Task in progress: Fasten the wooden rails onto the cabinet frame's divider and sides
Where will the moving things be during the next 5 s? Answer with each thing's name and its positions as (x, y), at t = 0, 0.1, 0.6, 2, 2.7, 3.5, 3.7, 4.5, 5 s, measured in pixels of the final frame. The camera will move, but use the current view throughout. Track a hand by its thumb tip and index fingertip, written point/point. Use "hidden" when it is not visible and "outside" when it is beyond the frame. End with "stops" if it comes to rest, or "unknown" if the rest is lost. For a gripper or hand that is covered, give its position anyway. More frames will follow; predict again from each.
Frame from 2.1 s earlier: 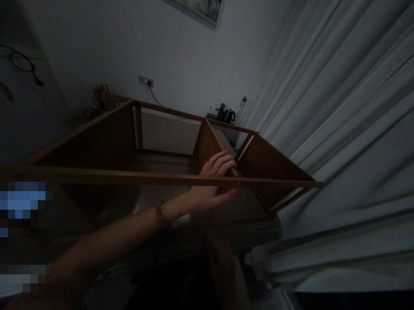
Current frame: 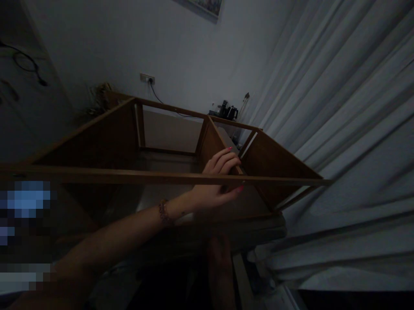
right hand: (216, 239)/(214, 233) (217, 239)/(216, 233) (212, 241)/(213, 238) (213, 240)/(213, 244) (213, 241)/(213, 235) (218, 240)/(215, 236) (218, 239)/(216, 234) (213, 239)/(209, 243) (210, 242)/(209, 236)

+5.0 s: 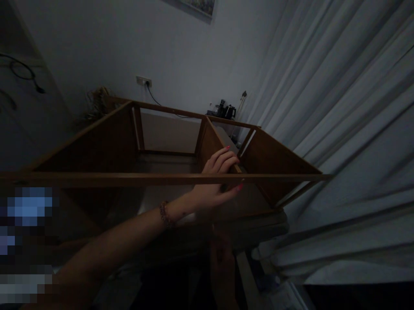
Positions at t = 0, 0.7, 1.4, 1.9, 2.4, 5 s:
right hand: (212, 241)/(212, 235) (221, 239)/(219, 235) (220, 241)/(221, 238) (226, 237)/(215, 243) (216, 247)/(212, 240) unknown

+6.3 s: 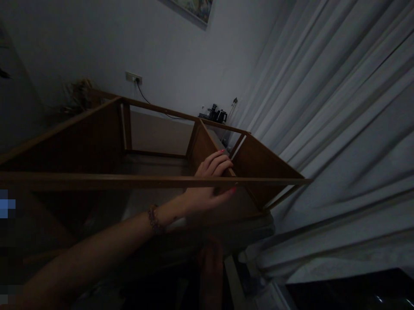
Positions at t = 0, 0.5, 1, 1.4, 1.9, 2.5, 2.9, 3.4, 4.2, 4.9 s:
right hand: (212, 246)/(208, 239) (208, 247)/(207, 236) (210, 242)/(216, 235) (210, 242)/(206, 239) (200, 250)/(198, 248) (207, 244)/(199, 246) (212, 244)/(212, 236) (207, 245)/(207, 241) (208, 242)/(201, 249) (205, 250)/(200, 251)

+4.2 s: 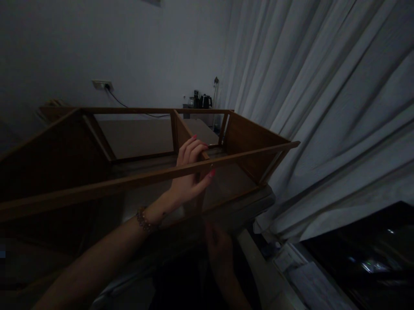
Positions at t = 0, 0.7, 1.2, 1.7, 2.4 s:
right hand: (208, 225)/(205, 233) (206, 233)/(204, 235) (215, 223)/(213, 217) (207, 229)/(205, 235) (207, 225)/(198, 237)

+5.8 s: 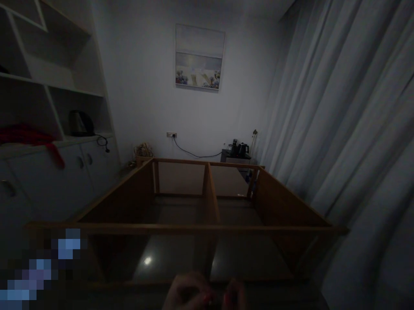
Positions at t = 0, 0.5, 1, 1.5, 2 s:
left hand: (202, 298)/(207, 298) (216, 298)/(227, 295) (203, 265)/(200, 240) (231, 225)/(230, 219) (226, 221)/(228, 223)

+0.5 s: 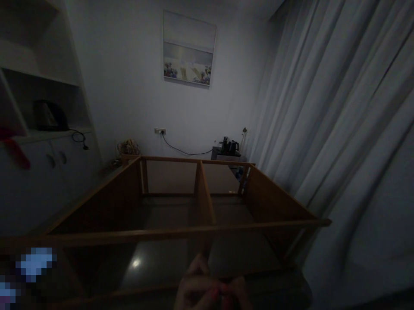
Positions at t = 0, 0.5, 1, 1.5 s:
left hand: (212, 299)/(222, 293) (198, 267)/(194, 241) (225, 223)/(224, 217) (220, 219)/(222, 221)

